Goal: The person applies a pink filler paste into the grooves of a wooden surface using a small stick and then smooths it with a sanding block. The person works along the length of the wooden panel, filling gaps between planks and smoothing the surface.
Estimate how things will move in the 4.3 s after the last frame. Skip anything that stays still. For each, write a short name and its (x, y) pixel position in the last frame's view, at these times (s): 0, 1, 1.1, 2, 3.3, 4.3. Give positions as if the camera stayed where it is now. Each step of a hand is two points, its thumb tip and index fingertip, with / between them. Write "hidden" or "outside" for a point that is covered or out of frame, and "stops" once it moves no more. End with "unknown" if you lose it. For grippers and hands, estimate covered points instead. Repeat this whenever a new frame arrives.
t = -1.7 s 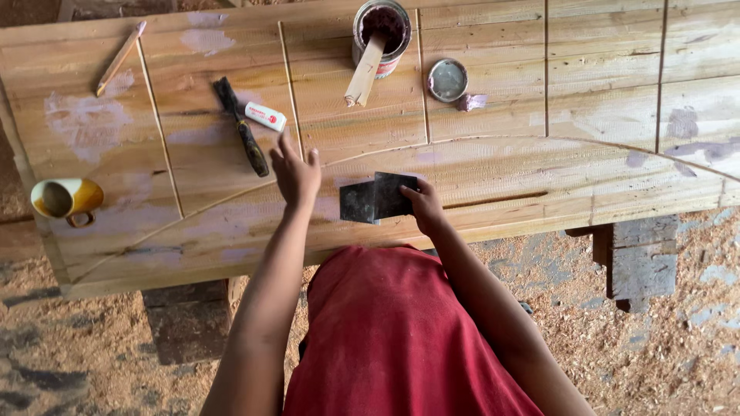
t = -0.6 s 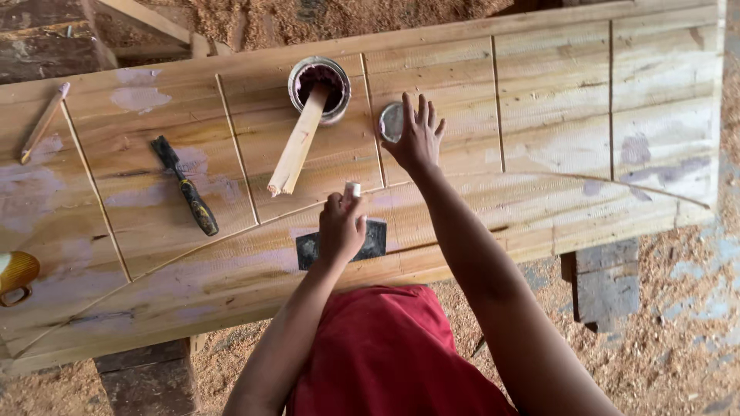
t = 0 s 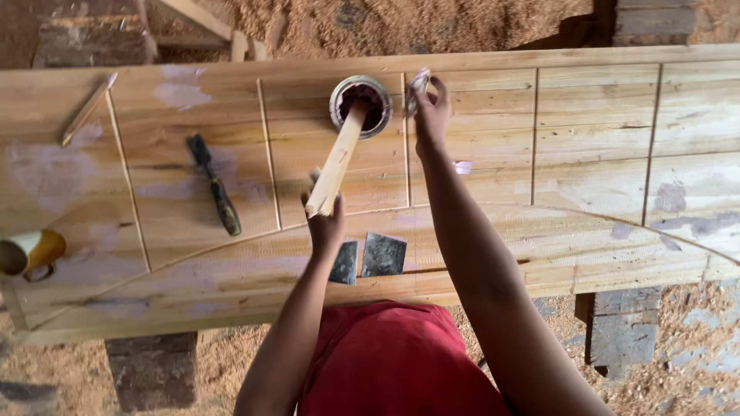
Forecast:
white and red filler tin can: (360, 107) (213, 216) (191, 227) (180, 229) stops
round metal can lid: (417, 88) (250, 203) (229, 211) (145, 249) (160, 240) (160, 240)
long flat wooden stick: (336, 159) (153, 291) (127, 306) (92, 326) stops
small white hardener tube: (316, 177) (181, 224) (160, 237) (267, 286) (350, 290) (334, 311)
dark square metal scraper: (384, 254) (384, 254) (384, 254) (384, 254) (397, 302) (388, 327)
left hand: (336, 196)/(326, 179) (204, 239)/(194, 228) (182, 248)/(176, 238) (264, 284)/(267, 274) (353, 298)/(360, 291) (329, 317)/(341, 307)
right hand: (408, 85)/(423, 74) (243, 209)/(252, 172) (221, 219)/(231, 181) (147, 284)/(123, 223) (408, 295)/(408, 285) (401, 333)/(411, 322)

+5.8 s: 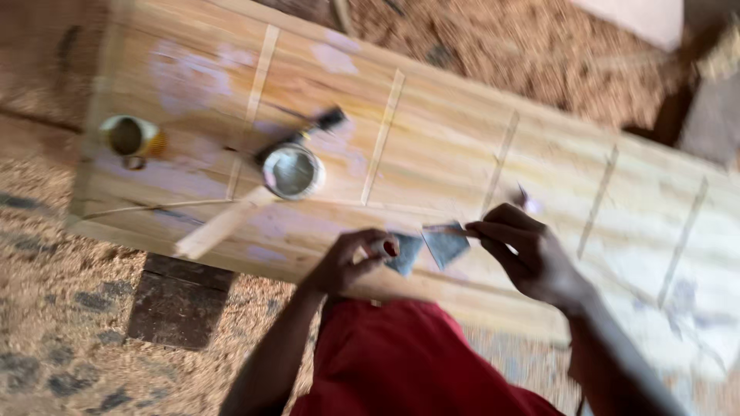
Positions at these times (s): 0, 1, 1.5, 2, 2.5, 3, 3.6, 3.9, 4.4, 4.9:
small white hardener tube: (382, 247) (485, 357) (483, 349) (414, 225) (395, 182) (346, 234) (320, 221) (313, 225) stops
thin dark mixing stick: (451, 229) (539, 400) (533, 391) (552, 288) (528, 213) (537, 213) (541, 213) (531, 215) (539, 210) (549, 204)
left hand: (384, 263)/(394, 248) (467, 358)/(500, 361) (470, 353)/(497, 355) (419, 236)/(423, 225) (401, 187)/(396, 169) (354, 237)/(340, 221) (322, 230)/(308, 219) (379, 221)/(370, 205) (427, 176)/(418, 157) (425, 175)/(418, 156)
right hand: (483, 241)/(471, 227) outside outside/(577, 415) (571, 307)/(570, 300) (535, 231)/(530, 221) (539, 227)/(532, 221) (546, 223)/(542, 224) (543, 223)/(537, 218) (549, 220)/(545, 230) (554, 219)/(545, 213)

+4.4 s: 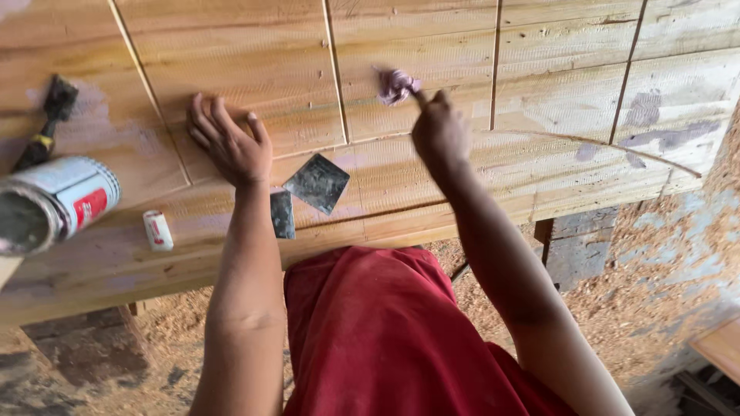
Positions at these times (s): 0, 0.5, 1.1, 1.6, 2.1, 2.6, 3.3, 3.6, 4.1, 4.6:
thin dark mixing stick: (419, 96) (426, 84) (399, 100) (409, 89) (413, 99) (410, 98) (420, 98) (414, 95) (417, 98) (421, 91)
right hand: (431, 107)/(436, 118) (434, 104)/(427, 97) (413, 106)/(400, 92) (427, 105)/(420, 94) (429, 111)/(418, 100) (425, 108)/(426, 118) (428, 111)/(420, 105) (433, 102)/(433, 115) (436, 108)/(436, 116) (439, 105)/(435, 105)

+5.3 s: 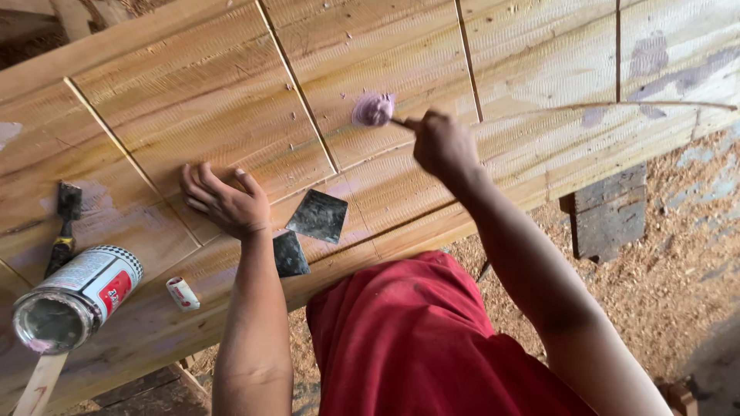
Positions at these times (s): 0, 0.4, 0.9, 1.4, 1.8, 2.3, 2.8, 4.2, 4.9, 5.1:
thin dark mixing stick: (400, 122) (398, 119) (395, 113) (403, 120) (389, 127) (392, 113) (396, 112) (377, 139) (398, 113) (405, 114)
right hand: (414, 131)/(398, 123) (422, 125)/(404, 115) (415, 129)/(404, 122) (414, 131)/(402, 129) (413, 129)/(391, 117) (415, 120)/(415, 124) (415, 130)/(400, 120) (401, 134)/(387, 134) (424, 125)/(402, 111) (421, 132)/(408, 119)

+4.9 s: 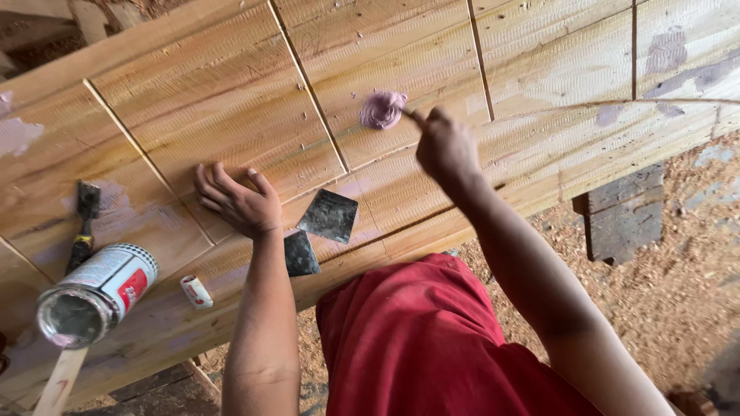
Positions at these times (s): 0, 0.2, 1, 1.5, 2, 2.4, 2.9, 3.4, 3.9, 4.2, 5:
thin dark mixing stick: (409, 113) (416, 114) (413, 132) (402, 111) (419, 119) (423, 118) (418, 117) (421, 117) (375, 124) (145, 268) (88, 313)
left hand: (250, 170)/(216, 163) (252, 171)/(217, 164) (253, 173)/(218, 165) (253, 172)/(216, 164) (252, 172)/(217, 164) (251, 171)/(215, 164) (253, 173)/(216, 165) (253, 173)/(218, 164) (248, 172)/(212, 166) (257, 241)/(244, 231) (307, 277)/(268, 249)
right hand: (435, 124)/(414, 110) (432, 132)/(419, 118) (427, 133)/(405, 127) (424, 116)/(407, 112) (436, 135)/(430, 123) (437, 144)/(429, 125) (430, 150)/(424, 128) (431, 143)/(428, 123) (378, 154)/(373, 131) (164, 285)/(132, 275) (333, 237)/(347, 198)

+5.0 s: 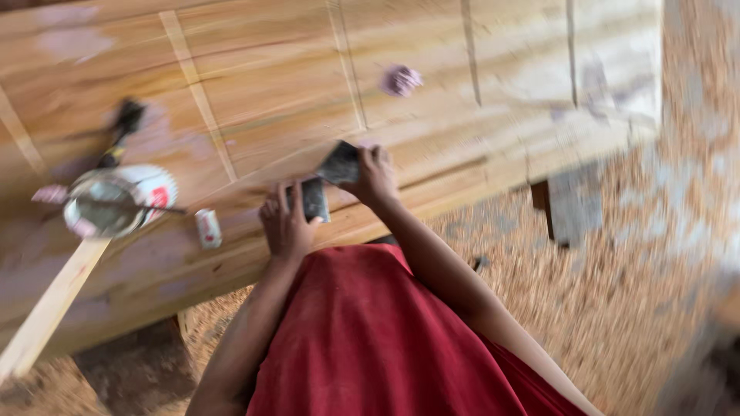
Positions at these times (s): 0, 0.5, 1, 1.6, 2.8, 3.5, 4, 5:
dark square metal scraper: (341, 164) (344, 168) (417, 87) (393, 139) (373, 215) (411, 214) (368, 198) (370, 218)
dark square metal scraper: (311, 200) (310, 205) (288, 225) (284, 279) (277, 291) (300, 287) (293, 291) (291, 293)
left hand: (320, 220)/(294, 181) (313, 223)/(292, 192) (275, 224)/(277, 212) (266, 284)/(267, 270) (264, 284)/(270, 277) (292, 276)/(297, 270) (283, 281)/(288, 273) (282, 283)/(286, 277)
right hand: (345, 189)/(363, 153) (341, 184)/(360, 152) (421, 90)/(416, 86) (403, 137)/(390, 137) (371, 226)/(361, 217) (415, 215)/(404, 208) (371, 213)/(373, 205) (372, 223)/(359, 212)

